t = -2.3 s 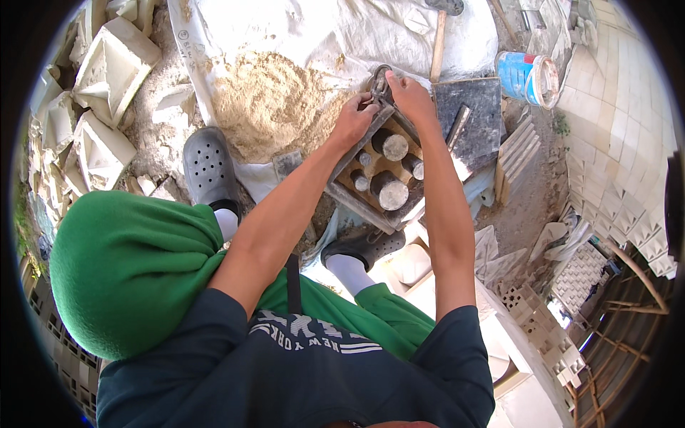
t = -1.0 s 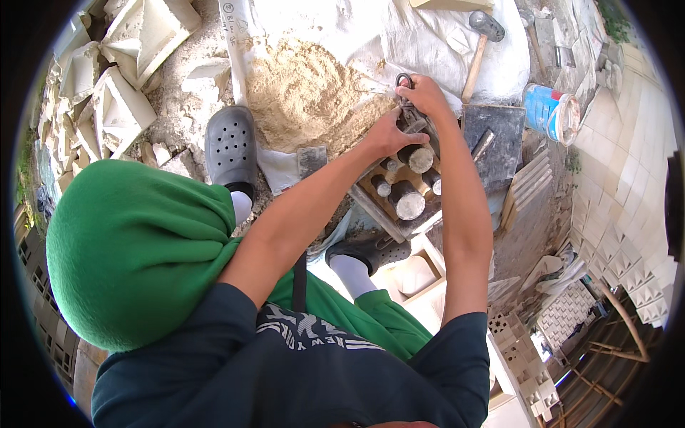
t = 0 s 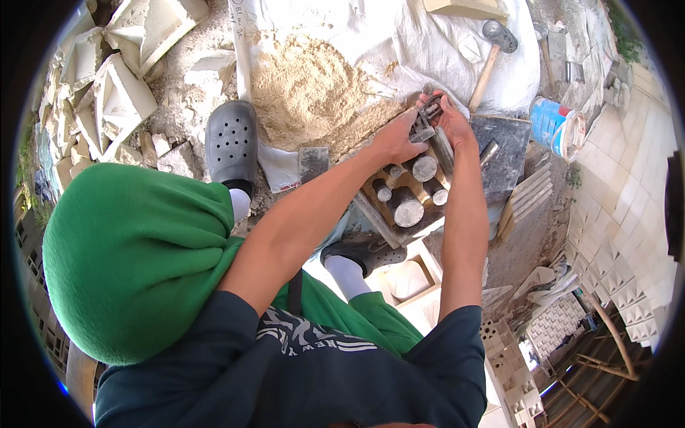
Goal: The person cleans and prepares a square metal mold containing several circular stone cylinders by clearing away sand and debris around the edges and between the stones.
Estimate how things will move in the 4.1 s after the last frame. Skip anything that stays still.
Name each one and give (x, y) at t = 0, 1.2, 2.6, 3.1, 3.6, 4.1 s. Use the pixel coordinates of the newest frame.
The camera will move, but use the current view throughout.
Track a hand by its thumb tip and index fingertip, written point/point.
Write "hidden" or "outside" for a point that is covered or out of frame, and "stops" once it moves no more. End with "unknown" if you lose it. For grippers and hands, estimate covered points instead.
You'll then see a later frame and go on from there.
right hand: (442, 94)/(432, 92) (437, 79)/(426, 82) (430, 92)/(425, 87) (429, 93)/(434, 106) (445, 107)/(438, 96) (443, 91)/(429, 87)

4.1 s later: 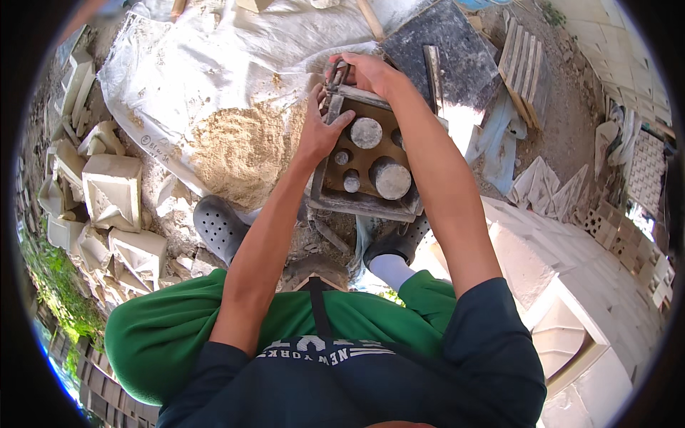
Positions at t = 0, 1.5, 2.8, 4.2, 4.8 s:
left hand: (353, 113)/(322, 86) (334, 84)/(332, 74) (339, 125)/(331, 102) (342, 133)/(351, 118) (341, 133)/(351, 119)
right hand: (344, 53)/(331, 62) (422, 102)/(426, 111) (370, 144)/(366, 117) (354, 165)/(365, 155) (364, 147)/(379, 126)

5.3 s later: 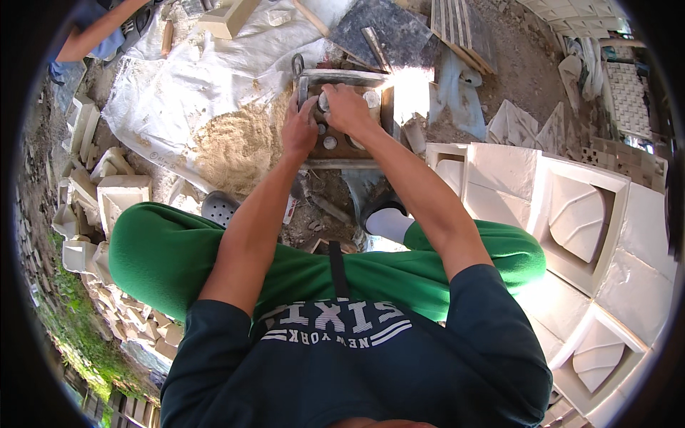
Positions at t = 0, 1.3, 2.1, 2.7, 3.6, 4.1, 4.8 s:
square metal mold with cylinders: (347, 119) (345, 120) (344, 122) (344, 121) (330, 120) (331, 123) (338, 122)
left hand: (310, 113)/(315, 97) (343, 113)/(316, 90) (337, 110)/(313, 89) (339, 113)/(312, 91) (324, 111)/(298, 90) (325, 113)/(300, 94) (335, 113)/(310, 93)
right hand: (330, 114)/(328, 91) (383, 116)/(388, 116) (381, 109)/(387, 106) (399, 97)/(389, 105) (386, 99)/(378, 110) (384, 67)/(382, 66) (323, 82)/(329, 58)

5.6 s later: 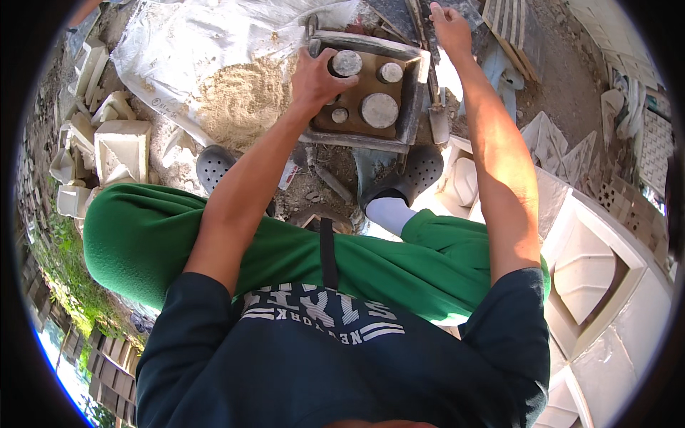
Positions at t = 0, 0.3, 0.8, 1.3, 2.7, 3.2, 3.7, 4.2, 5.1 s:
left hand: (355, 80)/(335, 55) (358, 77)/(335, 51) (356, 76)/(330, 49) (342, 70)/(316, 42) (310, 82)/(311, 85) (314, 83)/(311, 89) (310, 71)/(307, 86) (314, 71)/(310, 85) (309, 76)/(306, 89)
right hand: (422, 8)/(428, 15) (421, 82)/(412, 88) (393, 131)/(411, 137) (370, 125)/(393, 139) (413, 104)/(410, 114) (419, 92)/(418, 108) (419, 81)/(416, 97) (420, 85)/(420, 97) (415, 89)/(414, 103)

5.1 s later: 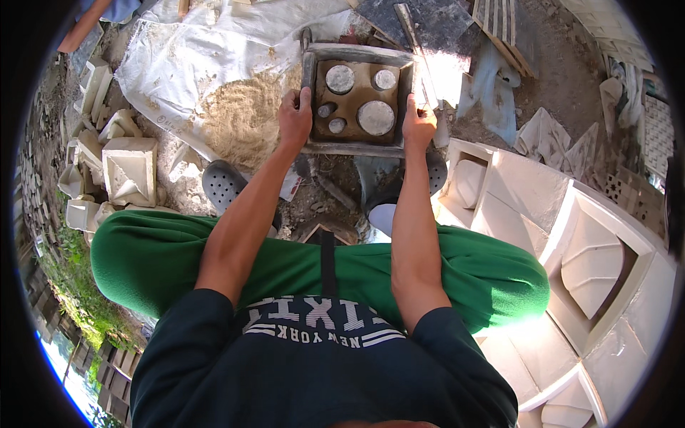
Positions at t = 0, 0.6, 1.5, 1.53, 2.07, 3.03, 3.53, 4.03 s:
looped metal clamp: (306, 40) (304, 41) (315, 39) (316, 40) (307, 44) (326, 44) (333, 47) (329, 49)
left hand: (307, 88)/(305, 101) (302, 87)/(307, 89) (316, 79)/(322, 80) (317, 80)/(323, 80) (319, 82)/(314, 79) (328, 83)/(311, 66) (329, 83)/(310, 66) (343, 79)/(309, 58)
right hand: (410, 94)/(411, 108) (407, 78)/(409, 95) (355, 42)/(361, 38) (352, 45)/(358, 40) (326, 38)/(339, 44) (320, 24)/(310, 30) (319, 30)/(317, 35) (316, 39)/(332, 37)

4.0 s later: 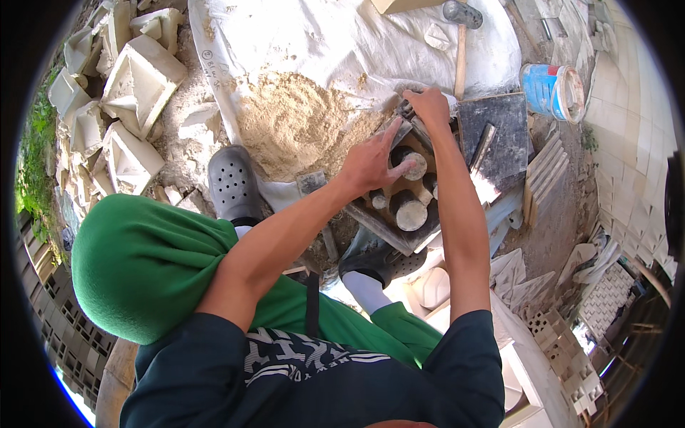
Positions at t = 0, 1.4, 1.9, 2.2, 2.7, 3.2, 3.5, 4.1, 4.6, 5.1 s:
looped metal clamp: (407, 108) (403, 107) (406, 101) (408, 106) (405, 105) (405, 106) (393, 106) (406, 100) (399, 92) (405, 97)
left hand: (412, 165)/(396, 119) (410, 159)/(390, 125) (410, 161)/(393, 125) (409, 162)/(392, 127) (406, 159)/(392, 127) (398, 147)/(388, 133) (391, 145)/(384, 140) (391, 141)/(386, 141) (386, 133)/(379, 135) (386, 135)/(381, 135)
right hand: (406, 95)/(417, 102) (402, 87)/(420, 95) (417, 78)/(402, 85) (421, 91)/(405, 87) (416, 93)/(404, 88) (419, 106)/(404, 92) (397, 102)/(396, 99) (397, 102)/(393, 98) (388, 89)/(384, 90) (404, 90)/(395, 94)

